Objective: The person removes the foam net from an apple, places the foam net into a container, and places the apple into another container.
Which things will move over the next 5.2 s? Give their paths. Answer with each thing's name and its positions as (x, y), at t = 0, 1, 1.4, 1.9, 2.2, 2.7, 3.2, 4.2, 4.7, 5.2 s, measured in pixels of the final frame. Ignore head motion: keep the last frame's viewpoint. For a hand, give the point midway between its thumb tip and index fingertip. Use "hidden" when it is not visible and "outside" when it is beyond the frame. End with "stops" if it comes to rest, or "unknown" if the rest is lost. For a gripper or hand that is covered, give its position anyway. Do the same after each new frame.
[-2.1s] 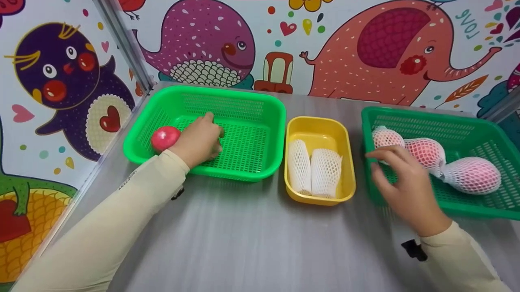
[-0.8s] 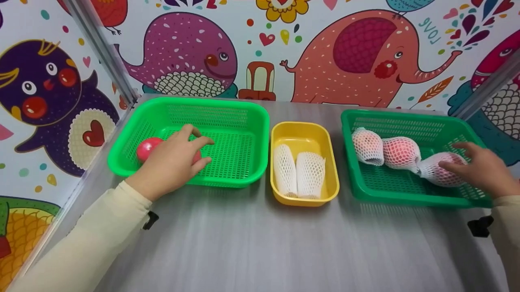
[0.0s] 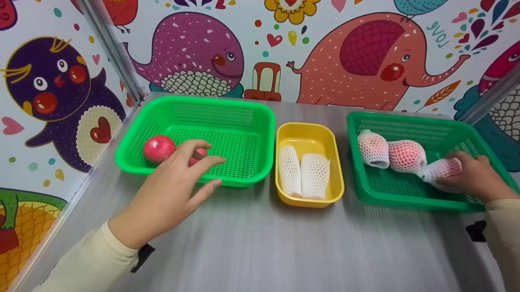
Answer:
pinkish-red apple: (449, 173) (482, 143) (467, 130) (440, 128) (423, 129) (357, 148) (328, 162) (327, 183) (324, 184) (323, 187)
white foam net: (444, 173) (475, 144) (463, 130) (437, 130) (419, 132) (356, 153) (325, 167) (337, 186) (334, 185) (339, 189)
left hand: (222, 176) (222, 181) (227, 183) (232, 186) (248, 182) (284, 176) (313, 185) (297, 171) (298, 171) (312, 180)
right hand: (444, 174) (478, 140) (467, 126) (442, 127) (427, 130) (363, 155) (325, 171) (349, 159) (344, 166) (338, 172)

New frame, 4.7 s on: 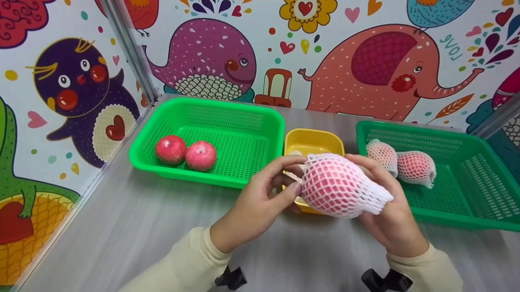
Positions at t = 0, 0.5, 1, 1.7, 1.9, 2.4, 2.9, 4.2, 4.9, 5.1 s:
pinkish-red apple: (331, 185) (328, 189) (319, 188) (290, 154) (278, 141) (248, 133) (239, 150) (237, 155) (233, 158) (233, 158)
white foam net: (341, 187) (344, 191) (346, 193) (325, 162) (335, 153) (350, 143) (351, 139) (316, 154) (324, 149) (324, 149)
left hand: (305, 176) (319, 185) (316, 186) (291, 150) (278, 139) (254, 132) (245, 150) (246, 152) (229, 177) (218, 190)
right hand: (352, 173) (345, 179) (342, 177) (359, 162) (369, 156) (379, 151) (377, 148) (334, 173) (395, 152) unknown

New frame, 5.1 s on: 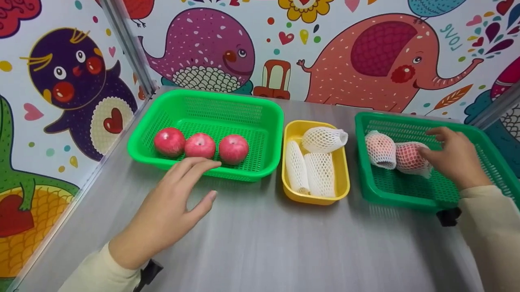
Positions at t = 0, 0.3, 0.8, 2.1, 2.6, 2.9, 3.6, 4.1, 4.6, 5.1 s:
orange-red apple: (412, 157) (412, 157) (412, 159) (440, 154) (409, 167) hidden (352, 196) (344, 186) (333, 183) (328, 181)
white foam net: (413, 158) (413, 158) (412, 161) (440, 153) (415, 161) (395, 173) (352, 183) (342, 177) (332, 177) (327, 173)
left hand: (218, 181) (197, 190) (175, 196) (198, 200) (233, 177) (258, 173) (326, 170) (321, 165) (319, 177) (315, 176)

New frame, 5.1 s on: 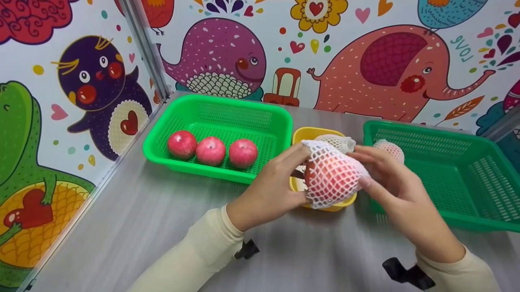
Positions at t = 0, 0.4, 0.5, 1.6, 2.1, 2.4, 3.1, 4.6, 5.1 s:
orange-red apple: (332, 176) (334, 174) (334, 174) (291, 142) (256, 112) (259, 110) (270, 125) (266, 134) (266, 134)
white foam net: (333, 174) (338, 174) (338, 174) (359, 143) (332, 156) (324, 169) stops
left hand: (322, 181) (318, 179) (317, 178) (293, 145) (258, 113) (263, 113) (270, 132) (288, 131) (243, 171)
right hand: (353, 167) (360, 168) (361, 168) (384, 149) (339, 169) (324, 187) (326, 195) (395, 148) (384, 154)

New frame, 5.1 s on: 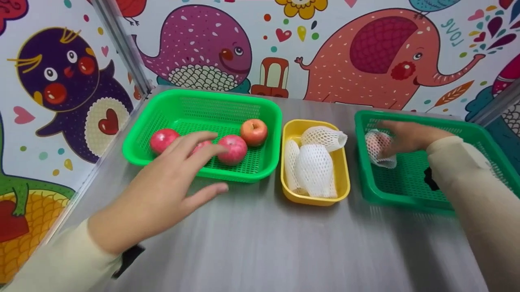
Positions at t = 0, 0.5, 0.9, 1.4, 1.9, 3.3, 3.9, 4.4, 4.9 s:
red and yellow apple: (379, 146) (379, 149) (395, 143) (381, 157) (337, 157) (314, 147) (317, 151) (314, 156) (317, 156)
white foam net: (380, 148) (379, 151) (395, 145) (380, 159) (336, 158) (310, 148) (315, 149) (317, 154) (320, 153)
left hand: (229, 172) (199, 206) (199, 208) (246, 207) (315, 185) (294, 135) (294, 144) (291, 150) (290, 154)
right hand: (376, 145) (374, 154) (393, 148) (380, 168) (335, 165) (322, 135) (315, 142) (313, 145) (320, 143)

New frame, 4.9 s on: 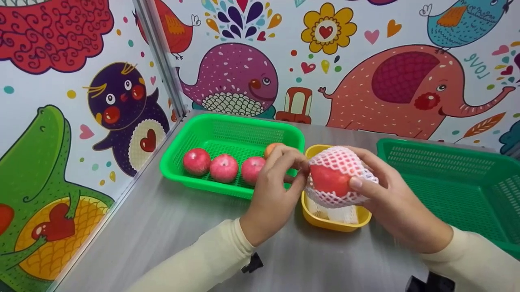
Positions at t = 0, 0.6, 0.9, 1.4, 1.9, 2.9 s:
red and yellow apple: (336, 176) (331, 172) (325, 172) (322, 171) (288, 133) (229, 137)
white foam net: (340, 174) (332, 172) (327, 173) (330, 172) (363, 133) (333, 170)
left hand: (312, 174) (317, 179) (316, 175) (314, 170) (283, 135) (228, 137)
right hand: (340, 166) (344, 163) (340, 165) (348, 163) (384, 131) (329, 189)

